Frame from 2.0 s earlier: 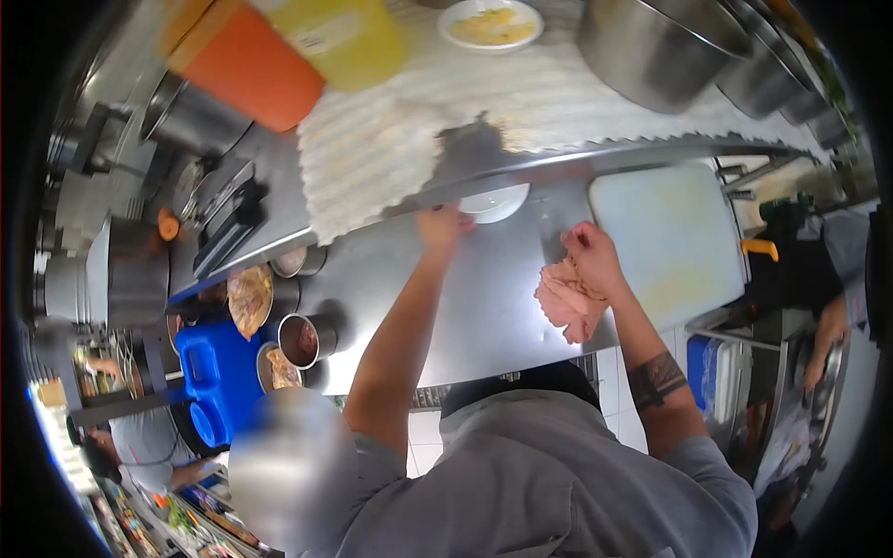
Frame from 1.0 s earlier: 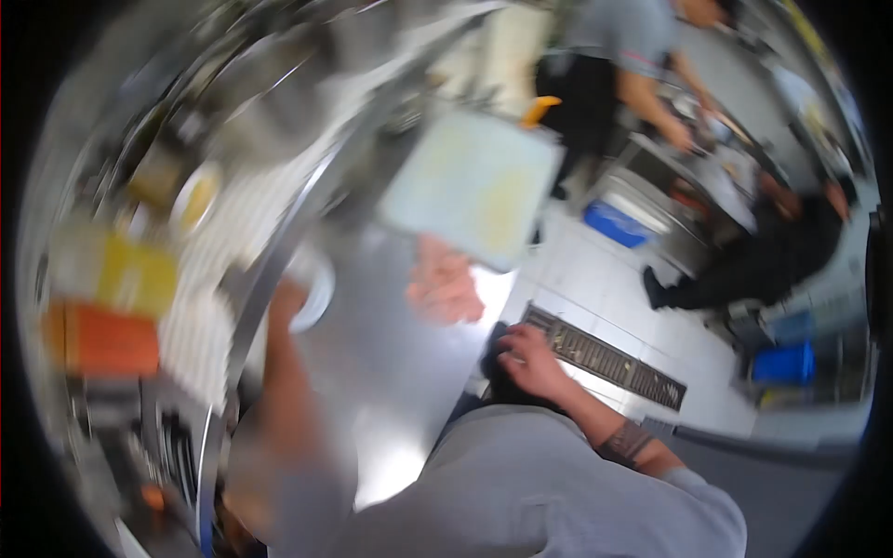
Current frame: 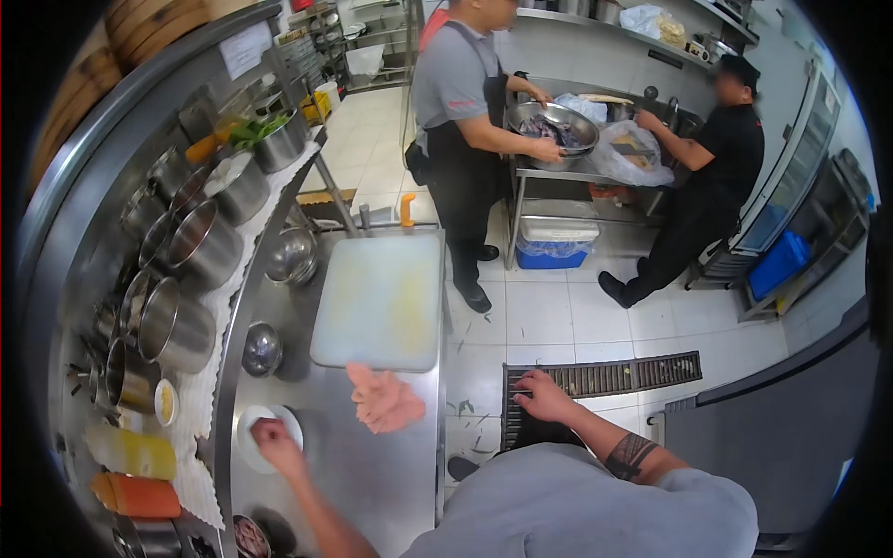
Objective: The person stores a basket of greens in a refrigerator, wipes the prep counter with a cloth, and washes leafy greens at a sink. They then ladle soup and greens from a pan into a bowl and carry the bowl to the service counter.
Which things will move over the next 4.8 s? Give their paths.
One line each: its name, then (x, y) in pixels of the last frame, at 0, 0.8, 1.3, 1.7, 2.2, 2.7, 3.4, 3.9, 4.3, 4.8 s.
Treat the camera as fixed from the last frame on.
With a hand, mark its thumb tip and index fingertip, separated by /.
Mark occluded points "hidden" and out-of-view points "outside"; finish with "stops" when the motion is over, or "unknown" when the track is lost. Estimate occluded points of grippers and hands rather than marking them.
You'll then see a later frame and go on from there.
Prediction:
pink cloth: (384, 399) (387, 461) (304, 340) (318, 402) (454, 473) (382, 551) (377, 547) (377, 547) (382, 547) (371, 553)
left hand: (280, 421)/(279, 421) (414, 457)/(387, 465) (304, 338)/(297, 331) (341, 413)/(329, 402) (473, 471)/(449, 463) (374, 545)/(357, 545) (253, 462)/(241, 459) (305, 520)/(304, 517) (372, 542)/(363, 544) (410, 425)/(409, 418)
right hand: (516, 400)/(516, 388) (550, 345)/(546, 340) (522, 368)/(523, 366) (582, 380)/(585, 384) (616, 358)/(619, 361) (611, 370)/(615, 371) (561, 428)/(561, 431) (581, 420)/(583, 423) (574, 412)/(578, 413) (591, 418)/(595, 423)

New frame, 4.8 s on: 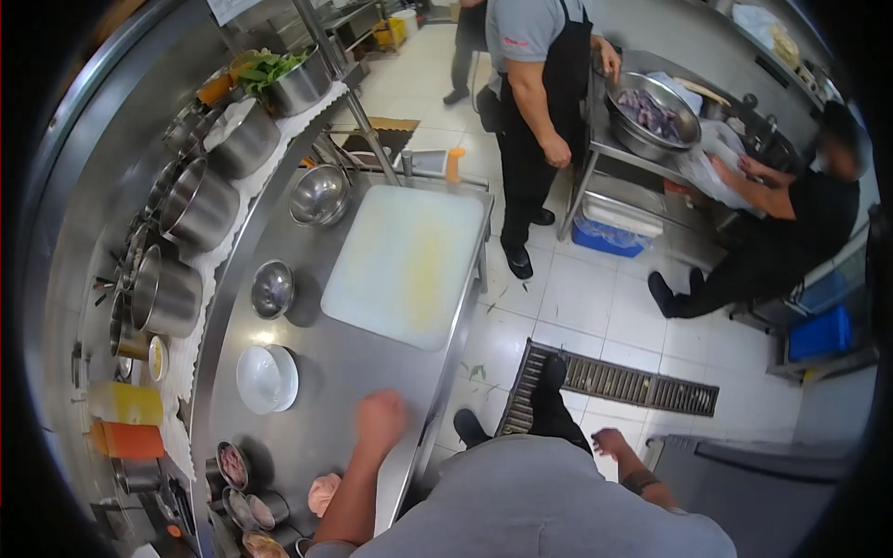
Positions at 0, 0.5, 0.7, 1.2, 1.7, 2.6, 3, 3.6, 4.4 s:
small steel bowl: (272, 289) (272, 289) (272, 289) (272, 289) (272, 289) (272, 289) (284, 280) (304, 265) (307, 258)
left hand: (396, 408)/(397, 401) (507, 376)/(496, 359) (513, 412)/(499, 398) (502, 453)/(492, 443) (487, 550)/(483, 540) (272, 404)/(281, 408) (284, 374)/(270, 374) (268, 376)/(272, 376) (397, 459)/(396, 454)
right hand: (588, 438)/(590, 443) (634, 344)/(632, 351) (629, 309)/(628, 313) (600, 341)/(599, 344) (609, 416)/(612, 413) (427, 386)/(421, 374) (335, 339)/(334, 340) (298, 298)/(303, 306) (553, 388)/(557, 390)

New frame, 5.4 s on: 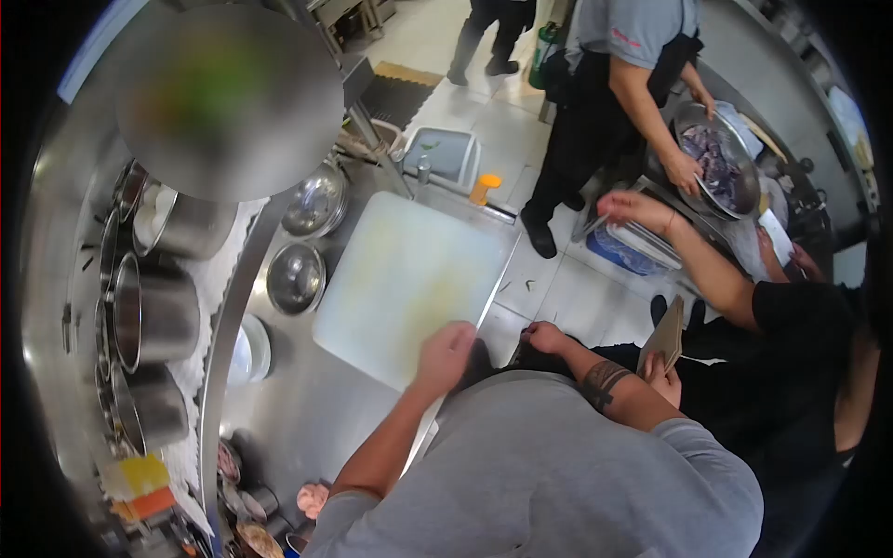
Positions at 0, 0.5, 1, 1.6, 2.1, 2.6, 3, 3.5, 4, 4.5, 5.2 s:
long steel ladle with wooden handle: hidden hidden hidden hidden hidden (263, 38) (263, 38) (258, 39) (275, 19) (286, 13) (285, 8)
left hand: (473, 335)/(475, 333) (451, 266)/(454, 266) (413, 157)/(366, 154) (384, 143)/(371, 148) (381, 158)/(376, 162) (372, 178)/(370, 186) (384, 165)/(399, 172) (304, 92)/(306, 96) (295, 77)/(298, 81) (297, 100)/(298, 103) (291, 83)/(291, 92)
right hand: (523, 335)/(529, 334) (567, 327)/(573, 330) (579, 252)/(583, 255) (506, 159)/(513, 161) (499, 96)/(507, 100) (414, 58)/(418, 62) (325, 40)/(332, 45) (252, 45)/(254, 50) (282, 11)/(281, 13) (295, 1)/(292, 7) outside

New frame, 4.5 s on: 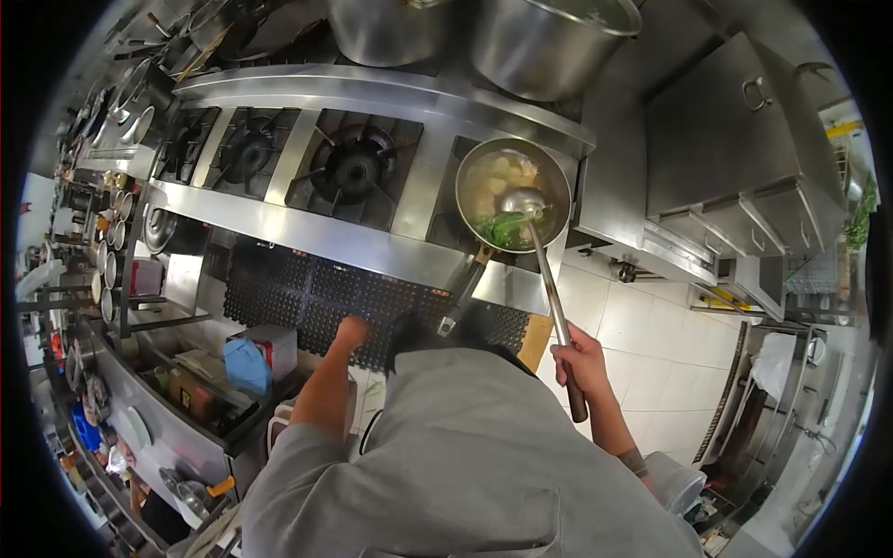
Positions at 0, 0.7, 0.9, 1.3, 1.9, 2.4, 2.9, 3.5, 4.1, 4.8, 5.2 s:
long steel ladle with wooden handle: (548, 286) (570, 274) (563, 278) (558, 275) (581, 236) (590, 243) (557, 280) (572, 282) (577, 289) (699, 366) (822, 346)
left hand: (365, 331)/(362, 333) (398, 303)/(391, 298) (394, 299)/(384, 294) (403, 284)/(392, 283) (390, 306)/(385, 305) (389, 308)/(384, 306) (391, 312)/(387, 310) (388, 309)/(386, 312) (393, 306)/(391, 311) (427, 335)/(426, 337) (492, 354)/(491, 359)
right hand: (555, 351)/(552, 324) (590, 351)/(580, 328) (583, 353)/(582, 334) (571, 331)/(580, 307) (596, 297)/(602, 272) (598, 308)/(609, 284) (582, 325)/(567, 316) (598, 318)/(578, 312) (608, 341)/(588, 333) (715, 401)/(707, 398) (802, 379)/(810, 375)

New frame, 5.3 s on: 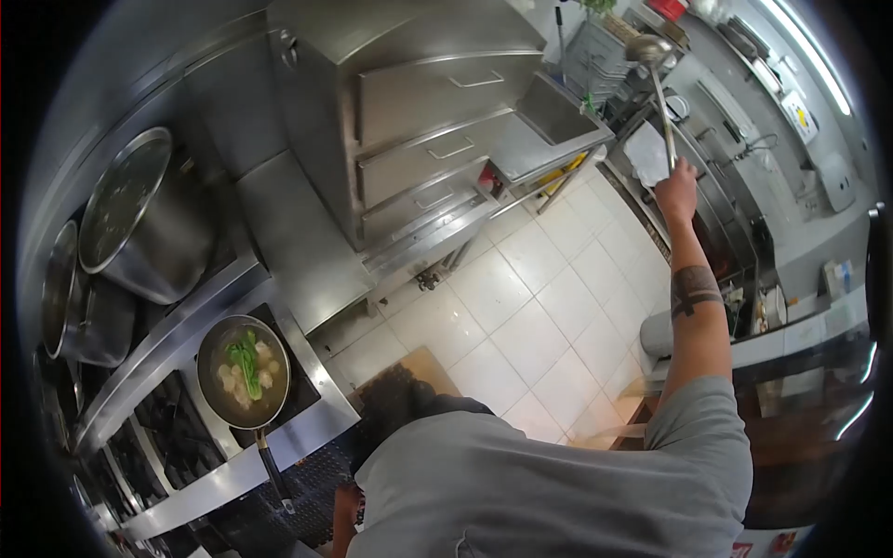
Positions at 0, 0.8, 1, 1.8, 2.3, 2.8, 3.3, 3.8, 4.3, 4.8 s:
long steel ladle with wooden handle: (663, 114) (320, 377) (283, 369) (280, 395) (303, 387) (301, 387) (302, 389) (306, 387) (303, 409) (309, 386)
left hand: (359, 485)/(363, 487) (273, 480)/(259, 481) (276, 470)/(266, 465) (267, 477)/(267, 473) (277, 472)/(271, 463) (265, 476)/(262, 472) stops
right hand: (668, 181)/(674, 164) (371, 427)/(358, 396) (333, 412)/(313, 385) (321, 447)/(311, 414) (348, 446)/(343, 413) (346, 449)/(343, 417) (346, 452)/(345, 419) (350, 451)/(350, 420) (344, 454)/(339, 431) (350, 440)/(348, 413)

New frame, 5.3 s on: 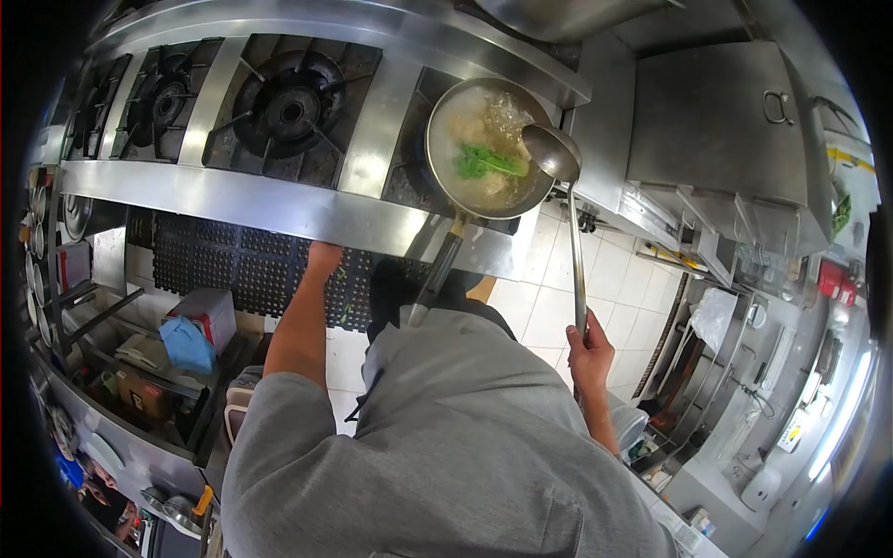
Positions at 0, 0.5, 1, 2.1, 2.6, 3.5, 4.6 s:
long steel ladle with wooden handle: (576, 255) (575, 254) (576, 254) (577, 249) (551, 247) (583, 203) (276, 351)
soup pan with black handle: (491, 148) (491, 148) (491, 148) (491, 148) (491, 148) (495, 150) (182, 282)
left hand: (341, 237)/(338, 233) (327, 233)/(337, 232) (329, 234)/(338, 234) (328, 231)/(338, 235) (327, 231)/(337, 234) (471, 257)/(463, 267) (250, 405)/(253, 410)
right hand: (572, 330)/(586, 311) (569, 328)/(581, 309) (569, 328)/(582, 309) (570, 322)/(582, 302) (557, 309)/(566, 286) (592, 269)/(603, 242) (344, 398)/(331, 356)

